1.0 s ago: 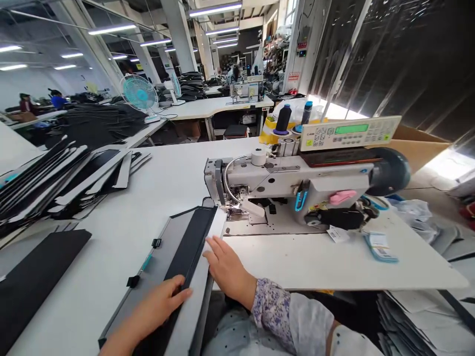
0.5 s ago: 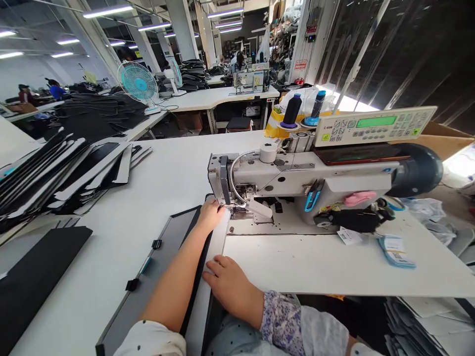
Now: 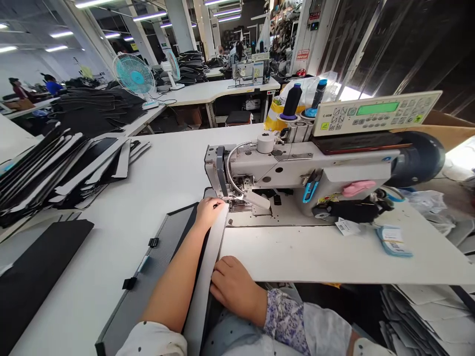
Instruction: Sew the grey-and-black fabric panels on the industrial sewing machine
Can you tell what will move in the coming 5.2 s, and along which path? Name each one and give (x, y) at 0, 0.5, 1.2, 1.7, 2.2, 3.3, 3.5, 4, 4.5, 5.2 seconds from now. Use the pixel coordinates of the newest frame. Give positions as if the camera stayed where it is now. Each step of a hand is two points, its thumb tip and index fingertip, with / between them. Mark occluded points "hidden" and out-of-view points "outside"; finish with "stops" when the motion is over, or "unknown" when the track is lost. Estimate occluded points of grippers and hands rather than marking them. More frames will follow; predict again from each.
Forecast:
long grey-and-black fabric strip: (205, 275) (208, 279) (210, 289) (213, 287) (215, 276) (226, 208) (226, 206) (224, 205) (228, 146) (219, 154)
grey-and-black panel with black trim and loops: (157, 269) (157, 269) (166, 271) (171, 261) (181, 249) (193, 212) (195, 206) (197, 193) (200, 175) (198, 176)
left hand: (222, 204)/(223, 205) (223, 203)/(225, 203) (221, 216)/(230, 210) (229, 223)/(230, 213) (225, 222)/(229, 210) (223, 226)/(229, 217) (220, 228)/(227, 218) (224, 226)/(228, 222) (221, 214)/(228, 211) (219, 211)/(223, 207)
right hand: (211, 288)/(214, 283) (216, 289)/(215, 287) (222, 287)/(221, 286) (226, 272)/(226, 274) (229, 254)/(229, 257) (229, 271)/(223, 267) (229, 255)/(225, 252) (233, 232)/(227, 231) (236, 222)/(230, 218) (237, 225)/(229, 223)

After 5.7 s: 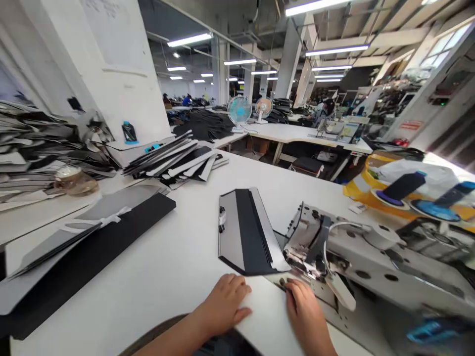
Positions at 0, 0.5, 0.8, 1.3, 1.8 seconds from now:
long grey-and-black fabric strip: (266, 227) (265, 217) (266, 218) (268, 221) (269, 221)
blue thread snips: (434, 330) (429, 321) (374, 333) (300, 276) (298, 273)
left hand: (249, 317)/(249, 297) (276, 270)/(283, 257) (278, 261)/(285, 260) (274, 267)/(283, 268) (272, 266)/(281, 270)
right hand: (288, 293)/(284, 287) (401, 326)/(420, 324) (362, 324)/(355, 315) (298, 277)/(297, 268) (298, 277)/(294, 269)

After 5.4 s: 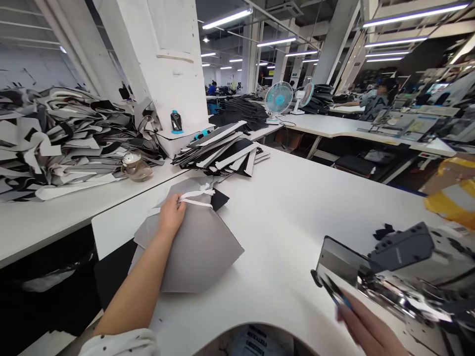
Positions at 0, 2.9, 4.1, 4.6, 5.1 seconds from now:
blue thread snips: (338, 295) outside stops
bundle of grey fabric panels: (191, 240) hidden (179, 238) stops
white fabric tie: (197, 196) outside hidden hidden hidden
plain grey fabric panel: hidden hidden (194, 235) (246, 239) (295, 243)
left hand: (184, 202)/(185, 200) outside (218, 262)/(224, 236) unknown
right hand: (318, 287)/(307, 272) outside outside outside/(352, 348) (360, 323)/(350, 297)

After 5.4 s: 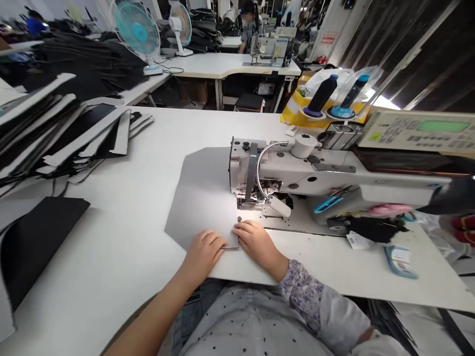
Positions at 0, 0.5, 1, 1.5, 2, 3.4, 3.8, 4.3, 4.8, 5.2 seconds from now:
plain grey fabric panel: (203, 198) (205, 196) (206, 192) (207, 181) (209, 168) (171, 218) (167, 232) (172, 229) (177, 246) (174, 253)
left hand: (221, 247)/(225, 243) (228, 242)/(227, 245) (223, 245)/(232, 243) (229, 227)/(235, 227) (231, 205)/(235, 207) (224, 233)/(223, 233) (233, 217)/(240, 208) (236, 215)/(242, 207) (53, 253)/(25, 246) (4, 275)/(3, 269)
right hand: (238, 238)/(232, 235) (239, 244)/(240, 249) (239, 243)/(237, 244) (242, 231)/(239, 229) (242, 212)/(240, 206) (236, 220)/(244, 224) (238, 220)/(242, 227) (239, 217)/(243, 225) (237, 225)/(248, 232) (238, 225)/(248, 232)

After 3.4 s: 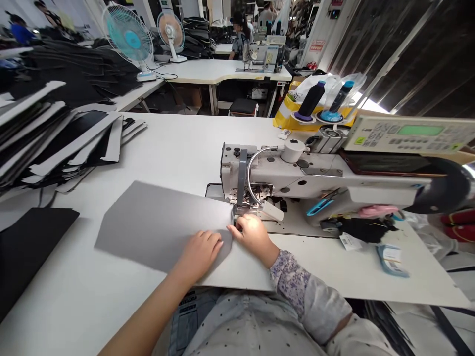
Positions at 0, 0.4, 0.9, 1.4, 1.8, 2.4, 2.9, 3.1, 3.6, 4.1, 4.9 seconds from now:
plain grey fabric panel: (163, 227) (159, 242) (164, 238) (170, 256) (167, 263) (163, 277) (160, 275) (155, 277) (155, 277) (155, 277) (160, 249)
black rectangular fabric panel: hidden hidden hidden outside outside (160, 242) (165, 237) (165, 239) (186, 231) (188, 228) (169, 220)
left hand: (219, 240)/(218, 240) (228, 223)/(235, 213) (231, 221)/(236, 212) (38, 269)/(7, 262) outside (177, 261)/(198, 249) (225, 238)/(230, 218) (221, 244)/(222, 218) (103, 234)/(100, 239) (116, 227)/(109, 226) (225, 223)/(231, 211)
right hand: (231, 225)/(239, 230) (233, 226)/(237, 233) (234, 223)/(238, 231) (232, 231)/(243, 238) (232, 231)/(243, 238) (238, 221)/(242, 230) (237, 226)/(243, 233) (223, 264)/(226, 266) (206, 290)/(197, 282) (205, 286)/(197, 280) (239, 219)/(233, 217)

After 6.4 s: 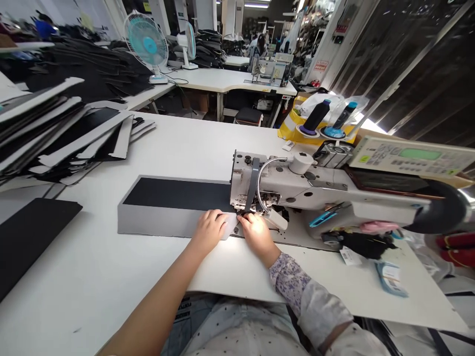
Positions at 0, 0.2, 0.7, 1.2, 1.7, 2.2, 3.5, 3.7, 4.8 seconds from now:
plain grey fabric panel: (178, 216) (176, 219) (172, 228) (159, 275) (163, 263) (160, 261) (187, 252) (192, 251) (222, 241)
black rectangular fabric panel: (182, 194) (181, 195) (178, 199) (157, 243) (162, 230) (164, 232) (167, 230) (170, 230) (182, 225)
left hand: (224, 223)/(228, 218) (224, 222)/(227, 217) (224, 222)/(224, 218) (232, 224)/(237, 216) (232, 224)/(236, 219) (234, 234)/(241, 226) (232, 229)/(241, 223) stops
right hand: (244, 223)/(238, 217) (244, 221)/(239, 217) (238, 217)/(242, 218) (237, 224)/(236, 223) (236, 227)/(234, 222) (241, 235)/(242, 236) (260, 228)/(257, 223) (258, 230)/(255, 222) (260, 230)/(259, 220)

